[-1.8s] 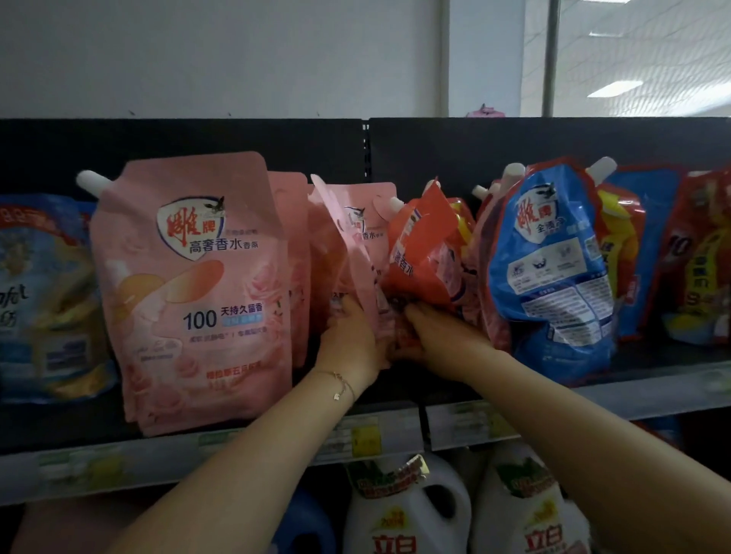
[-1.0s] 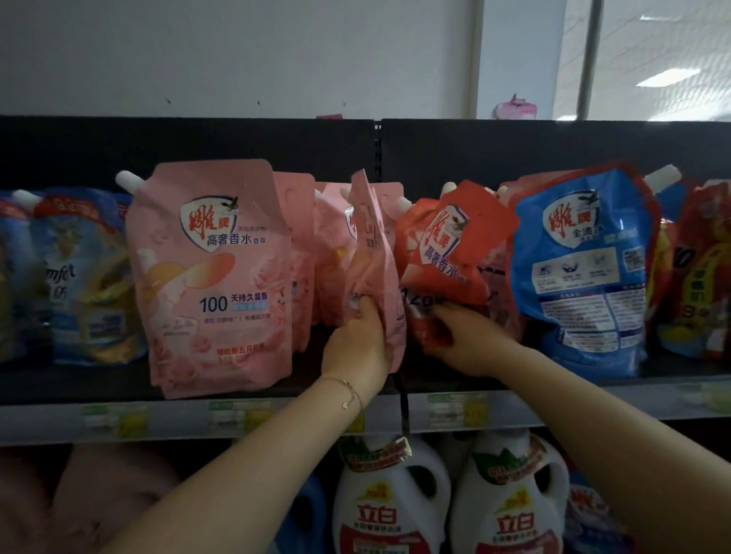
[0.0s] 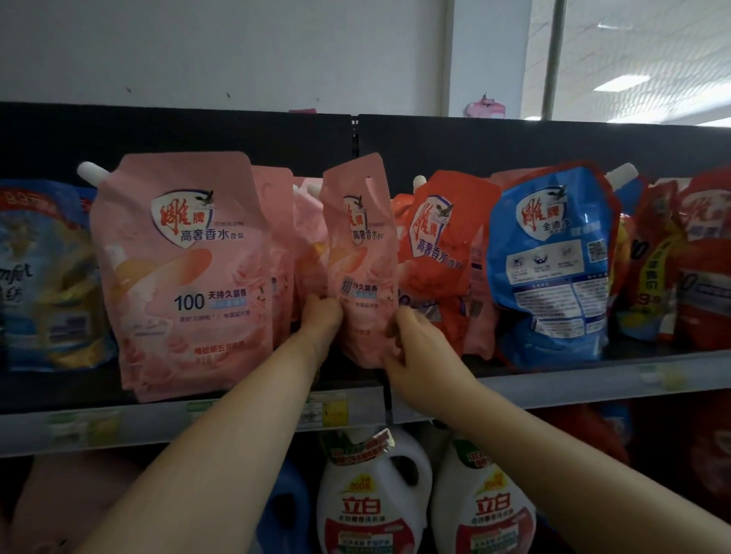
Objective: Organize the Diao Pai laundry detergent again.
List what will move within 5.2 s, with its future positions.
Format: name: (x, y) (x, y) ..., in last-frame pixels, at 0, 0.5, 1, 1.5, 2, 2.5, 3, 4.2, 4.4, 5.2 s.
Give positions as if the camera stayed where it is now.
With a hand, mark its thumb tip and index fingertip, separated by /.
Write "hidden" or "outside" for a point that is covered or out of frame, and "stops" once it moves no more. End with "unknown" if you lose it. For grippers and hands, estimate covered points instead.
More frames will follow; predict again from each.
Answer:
pink Diao Pai detergent pouch: (362, 260) (344, 256) (340, 251) stops
pink Diao Pai detergent pouch: (481, 291) (481, 291) (481, 291) (481, 291) (481, 291) (481, 291) (510, 268) (461, 250) (413, 249) (351, 258)
red Diao Pai detergent pouch: (443, 257) (443, 257) (443, 257) (443, 257) (434, 264) (428, 265) (430, 264) hidden hidden hidden
blue Diao Pai detergent pouch: (553, 265) (553, 265) (553, 265) (553, 265) (547, 262) (582, 261) (604, 261) stops
left hand: (340, 304)/(327, 295) (326, 317)/(321, 301) (325, 322)/(340, 256) (342, 310)/(351, 273) (438, 324)/(403, 299) (432, 323)/(396, 302) (416, 339)/(392, 312) (379, 354)/(398, 317) (344, 362)/(358, 317) (304, 361)/(311, 322)
right hand: (385, 347)/(387, 331) (341, 336)/(376, 288) (345, 304)/(373, 267) (358, 324)/(356, 298) (454, 323)/(470, 332) (488, 313)/(515, 329) (507, 304)/(534, 322) (384, 312)/(391, 329) (344, 312)/(343, 323) (264, 320)/(269, 317)

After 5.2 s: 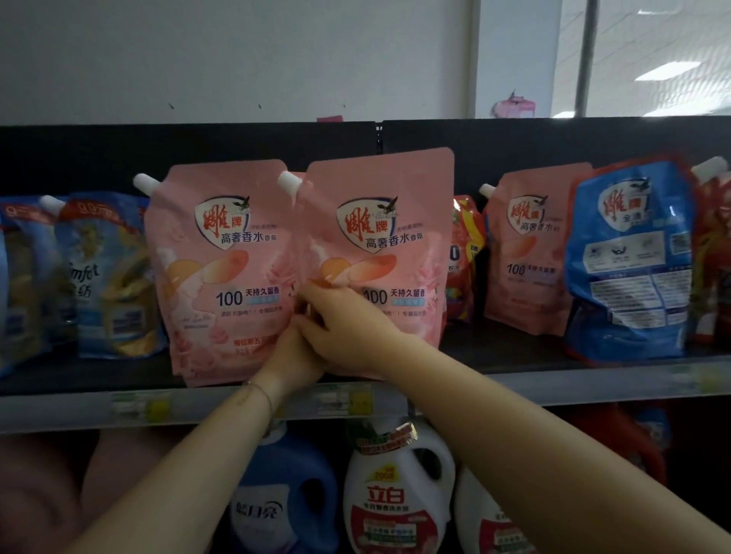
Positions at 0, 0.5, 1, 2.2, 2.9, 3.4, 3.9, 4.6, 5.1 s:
pink Diao Pai detergent pouch: (375, 257) (372, 267) (371, 262) (353, 271) stops
pink Diao Pai detergent pouch: (531, 249) (531, 249) (531, 249) (531, 249) (547, 238) (548, 236) (564, 243) (596, 247) (598, 255)
blue Diao Pai detergent pouch: (630, 260) (630, 260) (630, 260) (630, 260) (638, 254) (695, 256) (690, 261) (682, 258) (692, 265)
left hand: (331, 354)/(337, 317) (375, 339)/(320, 293) (436, 338)/(425, 276) (485, 317)/(466, 341) (557, 304)/(523, 278) (597, 286)/(511, 288) (568, 308)/(558, 303) (567, 301)/(575, 304) (594, 323)/(574, 318)
right hand: (296, 313)/(300, 311) (436, 279)/(436, 304) (435, 287)/(426, 284) (505, 319)/(517, 314) (571, 297)/(587, 317) (621, 294)/(620, 310) (616, 302)/(622, 320) (616, 300)/(604, 309) (583, 276)/(616, 316)

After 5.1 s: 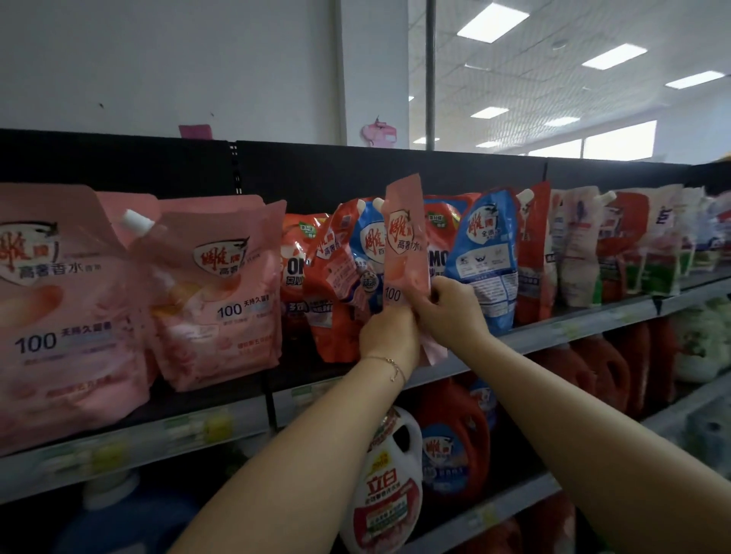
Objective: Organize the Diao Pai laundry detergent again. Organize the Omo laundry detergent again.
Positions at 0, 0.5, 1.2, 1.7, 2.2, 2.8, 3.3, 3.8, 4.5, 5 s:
pink Diao Pai detergent pouch: (408, 265) (410, 261) (283, 239) (198, 294) (199, 289) (207, 285) (202, 291) stops
red Diao Pai detergent pouch: (337, 280) (337, 280) (337, 280) (337, 280) (337, 280) (337, 280) (333, 280) (348, 280) (368, 265) (324, 265)
left hand: (417, 318)/(405, 316) (388, 322)/(389, 335) (287, 319)/(276, 294) (205, 315)/(106, 281) (230, 361)/(189, 275) (245, 359)/(217, 290) (319, 322)/(310, 329) (326, 322)/(318, 312) (330, 315)/(315, 302) (337, 308)/(306, 290)
right hand: (403, 282)/(429, 311) (431, 236)/(424, 269) (339, 227)/(332, 261) (267, 298)/(280, 280) (217, 348)/(217, 282) (231, 351)/(229, 288) (320, 324)/(339, 329) (349, 319)/(352, 332) (386, 297)/(385, 318) (370, 307)/(370, 323)

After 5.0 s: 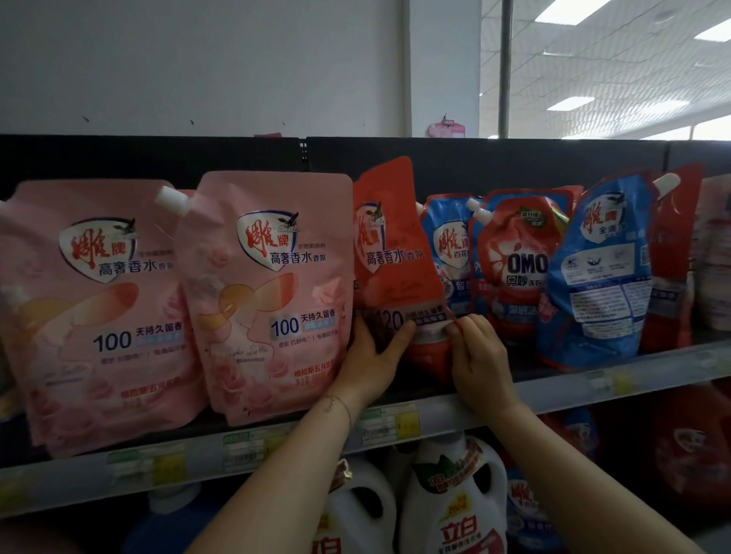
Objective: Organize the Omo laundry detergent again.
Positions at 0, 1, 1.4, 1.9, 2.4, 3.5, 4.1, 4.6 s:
red Diao Pai detergent pouch: (397, 268) (439, 276) (442, 279) (405, 277) (397, 273) (430, 208) stops
red OMO detergent pouch: (521, 265) (521, 265) (521, 265) (521, 265) (521, 265) (517, 264) (509, 270) (474, 285)
left hand: (414, 319)/(375, 296) (418, 339)/(392, 324) (429, 346)/(378, 303) (419, 349)/(402, 295) (428, 337)/(426, 270) (514, 270)/(497, 283) (508, 283)/(490, 292) (458, 299)/(434, 289)
right hand: (453, 321)/(451, 340) (431, 312)/(455, 290) (437, 315)/(442, 302) (410, 316)/(409, 305) (434, 312)/(443, 294) (545, 311)/(548, 317) (556, 311)/(552, 315) (529, 317)/(534, 316)

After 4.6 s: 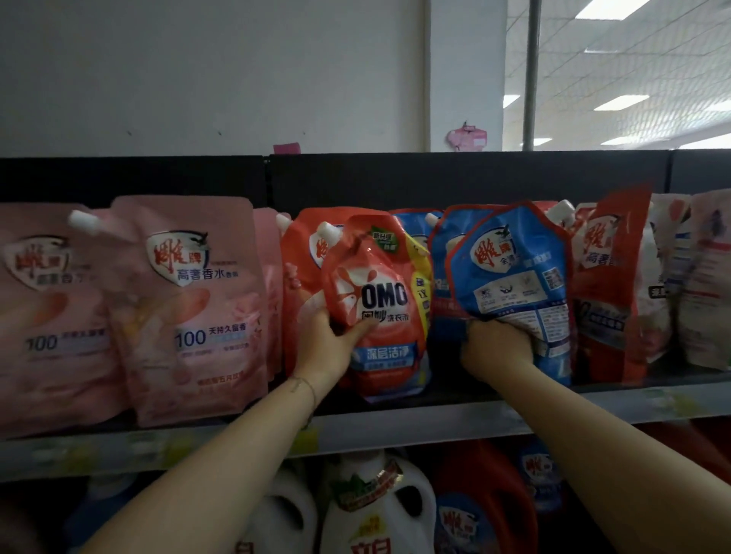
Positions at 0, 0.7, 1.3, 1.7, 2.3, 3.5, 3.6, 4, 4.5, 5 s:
red OMO detergent pouch: (379, 306) (344, 308) (322, 306) stops
left hand: (375, 318)/(356, 308) (336, 325)/(299, 312) (339, 352)/(321, 296) (339, 353)/(320, 300) (328, 351)/(320, 304) (340, 379)/(348, 358) (357, 375)/(367, 351) (432, 342)/(428, 318) (464, 294)/(461, 304) (448, 269)/(453, 290)
right hand: (465, 339)/(474, 338) (358, 360)/(384, 324) (335, 358)/(370, 328) (335, 358)/(370, 333) (332, 355)/(369, 332) (373, 367)/(387, 365) (398, 362)/(409, 355) (468, 346)/(479, 341) (493, 338)/(502, 337) (482, 321)/(496, 326)

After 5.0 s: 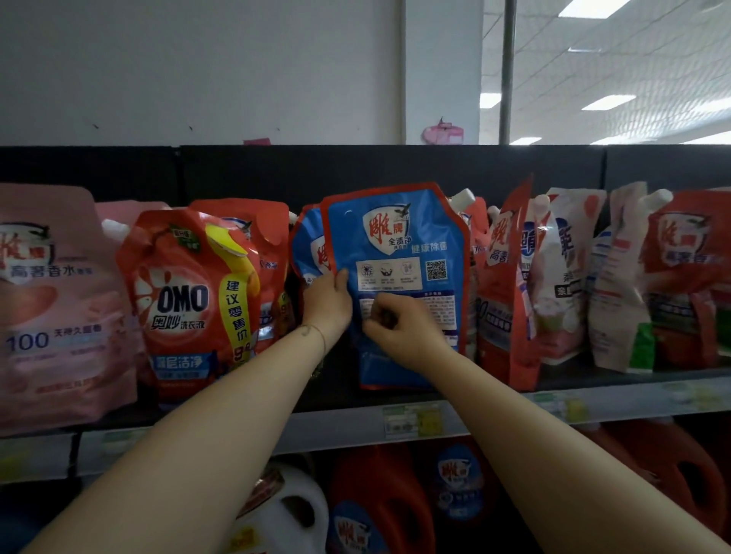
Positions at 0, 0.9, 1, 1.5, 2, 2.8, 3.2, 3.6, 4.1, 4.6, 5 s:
blue Diao Pai detergent pouch: (400, 283) (348, 282) (313, 279) (341, 288) (410, 285) (427, 285) stops
blue Diao Pai detergent pouch: (344, 275) (344, 275) (344, 275) (344, 275) (344, 275) (344, 275) (344, 275) (344, 275) (350, 258) (339, 268) (331, 267)
blue floral Diao Pai detergent pouch: (311, 251) (311, 251) (311, 251) (311, 251) (311, 251) (320, 264) (327, 262) (329, 261) (314, 247) (314, 247) hidden
left hand: (340, 266)/(346, 288) (310, 261)/(310, 303) (306, 263)/(305, 304) (308, 324)/(295, 311) (354, 337)/(341, 326) (351, 309)/(348, 309) (373, 289)/(361, 287) (357, 282)/(362, 299) (346, 280)/(360, 289) (313, 279)/(310, 283) (376, 293)/(357, 244)
right hand: (364, 322)/(376, 327) (312, 327)/(326, 314) (302, 328)/(314, 321) (370, 313)/(368, 295) (445, 308)/(448, 301) (480, 302)/(477, 303) (479, 302)/(476, 300) (476, 302)/(475, 297) (476, 304)/(474, 300) stops

